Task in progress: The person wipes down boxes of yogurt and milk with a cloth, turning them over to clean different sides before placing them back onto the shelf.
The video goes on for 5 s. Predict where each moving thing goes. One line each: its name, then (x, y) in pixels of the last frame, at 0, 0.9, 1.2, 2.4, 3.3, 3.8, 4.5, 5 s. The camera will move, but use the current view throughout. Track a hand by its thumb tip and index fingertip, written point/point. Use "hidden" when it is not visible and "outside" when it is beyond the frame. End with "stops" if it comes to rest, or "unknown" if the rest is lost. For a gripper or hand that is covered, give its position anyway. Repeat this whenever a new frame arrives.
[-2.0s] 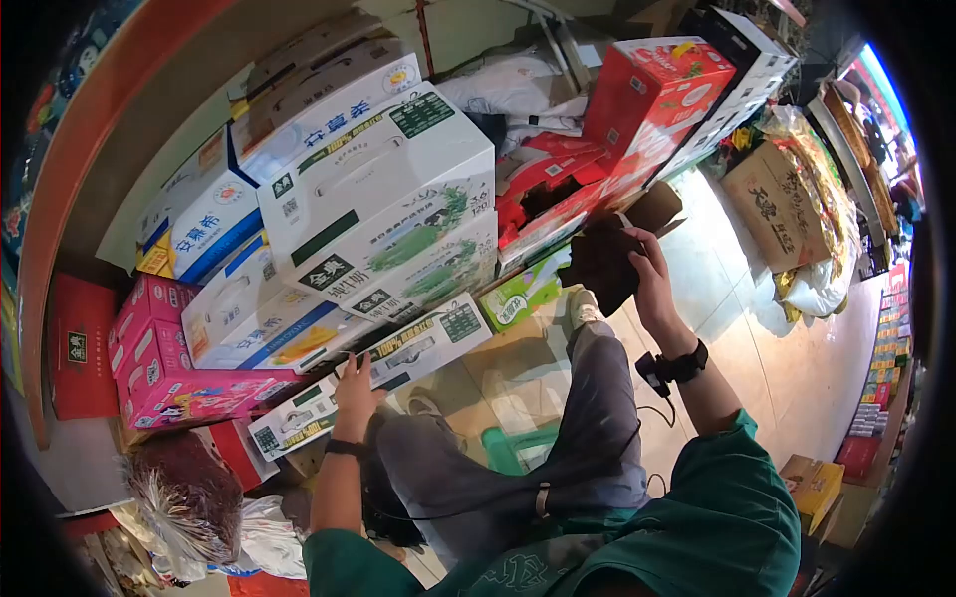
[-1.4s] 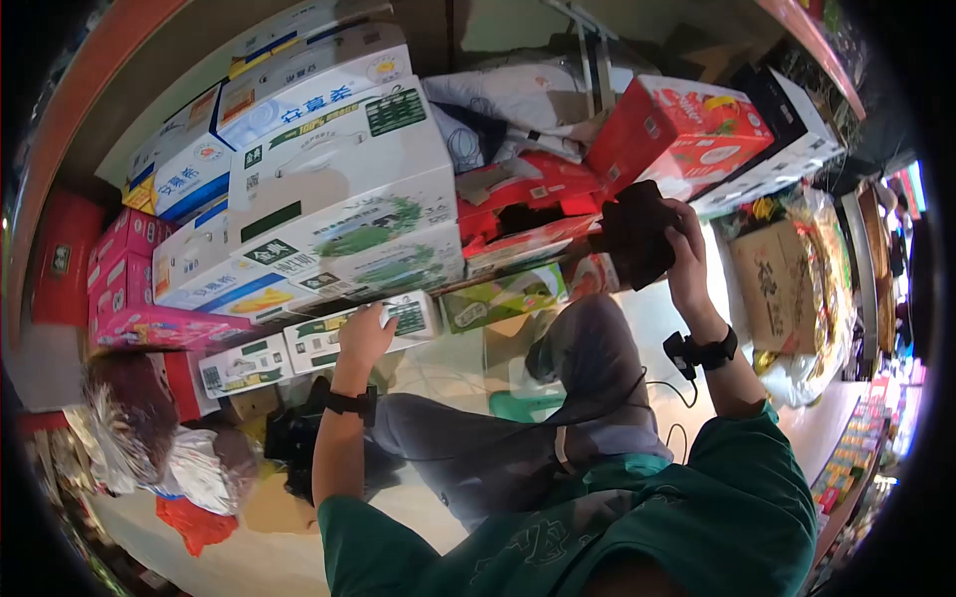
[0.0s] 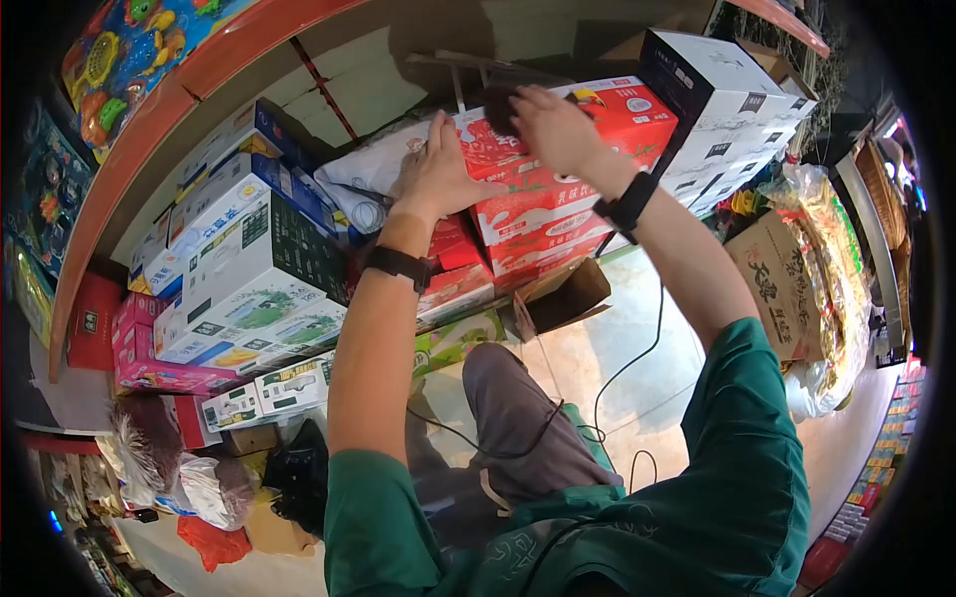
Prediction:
dark brown cloth: (505, 107) (615, 94) (481, 128) (464, 164) (450, 196) (444, 210) (638, 126) (553, 203)
left hand: (496, 191)/(445, 120) (498, 192)/(444, 119) (495, 193)/(449, 118) (459, 98)/(442, 126) (488, 112)/(452, 132) (493, 139)/(451, 135) (483, 153)/(449, 130) (484, 155)/(451, 130)
right hand: (520, 124)/(514, 102) (621, 85)/(627, 86) (488, 135)/(494, 120) (484, 181)/(486, 154) (422, 160)/(400, 153) (467, 241)/(444, 231) (634, 148)/(663, 120) (530, 208)/(570, 203)

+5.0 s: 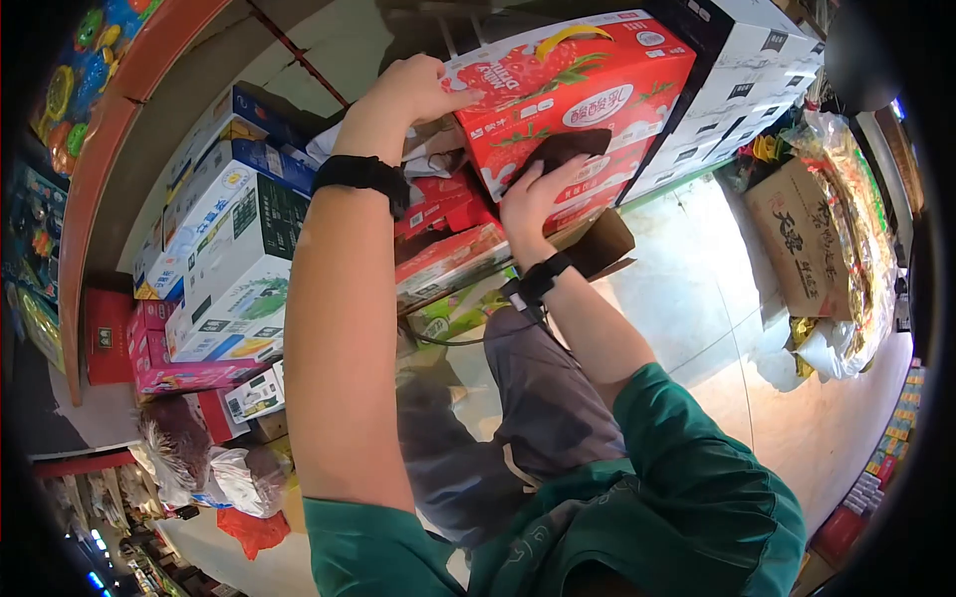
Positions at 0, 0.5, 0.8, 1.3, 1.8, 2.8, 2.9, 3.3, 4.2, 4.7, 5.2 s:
dark brown cloth: (565, 151) (637, 137) (670, 87) (678, 81) (609, 148) (631, 30) (620, 22) (434, 69) (633, 19) (602, 38) (469, 75)
left hand: (479, 103)/(440, 81) (474, 98)/(441, 75) (472, 98)/(442, 71) (473, 94)/(443, 75) (472, 94)/(443, 74) (471, 93)/(435, 71) (471, 93)/(432, 68) (469, 98)/(386, 64) (470, 93)/(422, 74) stops
right hand: (539, 158)/(584, 151) (620, 131)/(647, 140) (657, 83)/(687, 81) (661, 83)/(693, 82) (591, 150)/(625, 150) (630, 28)/(638, 9) (615, 21)/(621, 5) (445, 70)/(444, 49) (641, 25)/(636, 5) (615, 53)/(614, 27) (499, 87)/(481, 57)

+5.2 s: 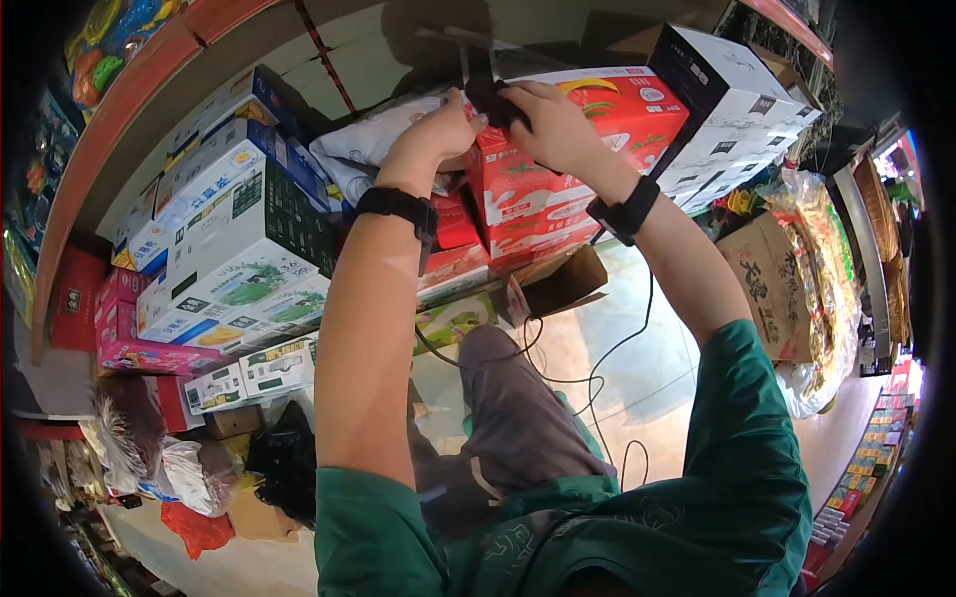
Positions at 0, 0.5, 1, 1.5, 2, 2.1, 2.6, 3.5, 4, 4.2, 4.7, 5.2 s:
dark brown cloth: (494, 103) (603, 81) (646, 87) (649, 139) (642, 179) (646, 173) (665, 139) (473, 189) (487, 194) (478, 186) (459, 168) (461, 173)
right hand: (519, 118)/(508, 89) (612, 88)/(607, 68) (652, 94)/(652, 73) (628, 149)/(656, 141) (636, 174)/(638, 172) (643, 166)/(646, 161) (649, 138)/(665, 135) (499, 213)/(470, 207) (478, 225)/(453, 206) (444, 177)/(425, 146) (462, 208)/(445, 183) (468, 219)/(459, 197)

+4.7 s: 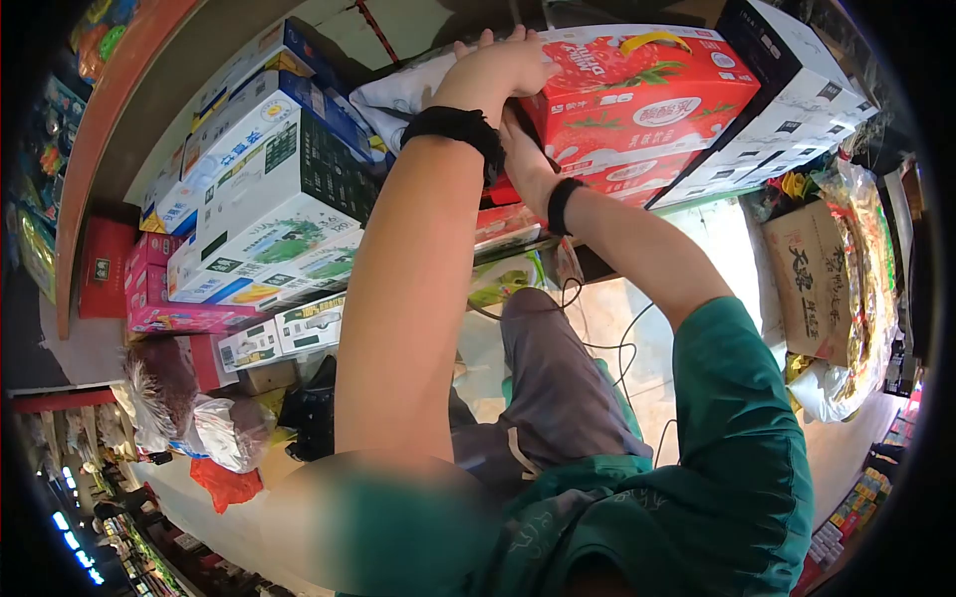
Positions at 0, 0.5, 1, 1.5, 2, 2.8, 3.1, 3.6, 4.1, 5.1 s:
dark brown cloth: (515, 119) (518, 125) (547, 145) (529, 148) (575, 158) (699, 145) (607, 153) (656, 148) (684, 147) (661, 39)
right hand: (518, 163)/(499, 135) (526, 175)/(515, 150) (540, 182)/(525, 159) (583, 168)/(557, 157) (607, 178)/(592, 162) (679, 153)/(706, 137) (588, 176)/(620, 147) (643, 155)/(674, 140) (669, 149)/(696, 139) (679, 47)/(674, 26)

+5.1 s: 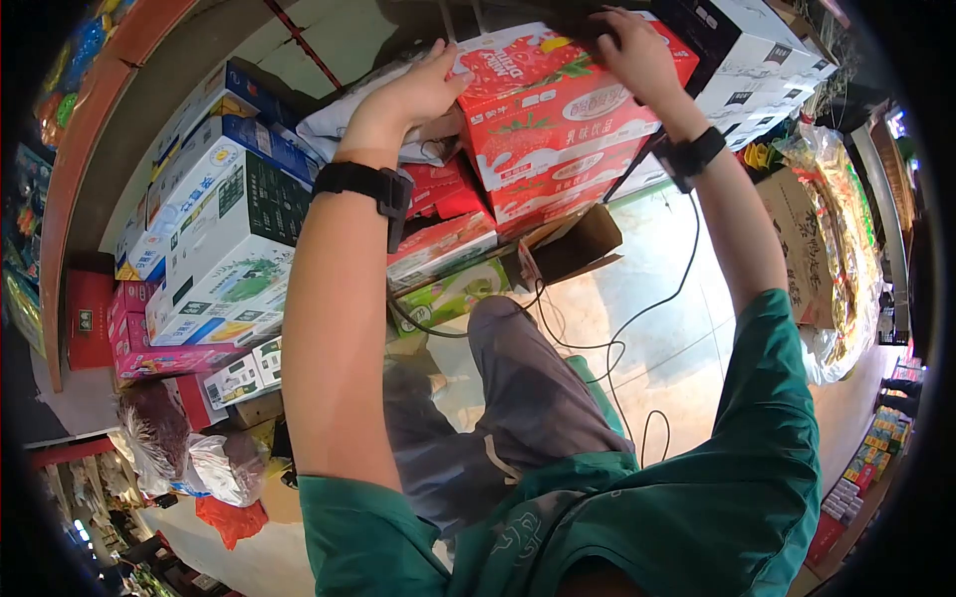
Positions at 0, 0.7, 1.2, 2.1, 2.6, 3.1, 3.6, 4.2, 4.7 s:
dark brown cloth: (583, 30) (556, 31) (555, 28) hidden hidden (562, 42) (559, 30) outside outside
left hand: (472, 77)/(451, 46) (477, 62)/(448, 46) (476, 64)/(451, 44) (475, 60)/(452, 49) (476, 59)/(454, 48) (478, 68)/(451, 47) (474, 69)/(454, 48) (494, 63)/(482, 44) (507, 67)/(490, 47)
right hand: (601, 34)/(596, 14) (563, 40)/(573, 29) (563, 38)/(574, 27) (564, 40)/(579, 33) (565, 38)/(579, 32) (573, 42)/(583, 35) (571, 48)/(582, 38) outside outside

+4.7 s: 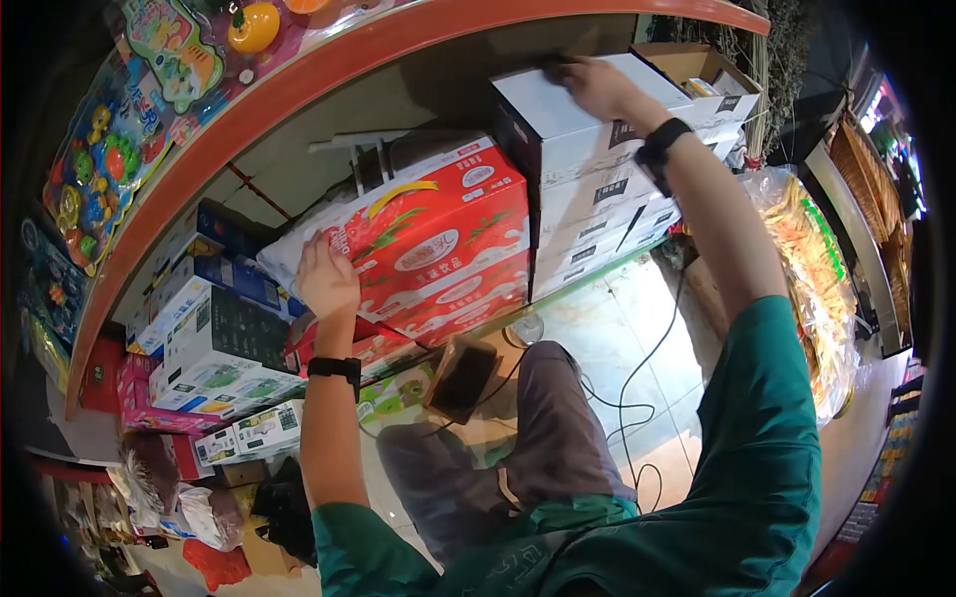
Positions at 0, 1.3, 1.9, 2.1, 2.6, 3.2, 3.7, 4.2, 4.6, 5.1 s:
dark brown cloth: (559, 70) (602, 61) (520, 141) (535, 133) (538, 96) (537, 124) (571, 93) (620, 87) (596, 104) (555, 149)
left hand: (334, 249)/(326, 232) (333, 248)/(327, 233) (332, 248)/(326, 233) (331, 248)/(325, 231) (332, 249)/(325, 233) (335, 249)/(326, 232) (334, 249)/(326, 234) (527, 79)/(510, 68) (537, 98)/(521, 82) (539, 105)/(526, 86)
right hand: (571, 81)/(564, 73) (614, 69)/(614, 64) (544, 158)/(518, 138) (539, 173)/(520, 152) (498, 127)/(494, 115) (510, 159)/(491, 143) (601, 101)/(597, 84) (646, 93)/(643, 78) (616, 124)/(616, 102) (572, 175)/(579, 149)

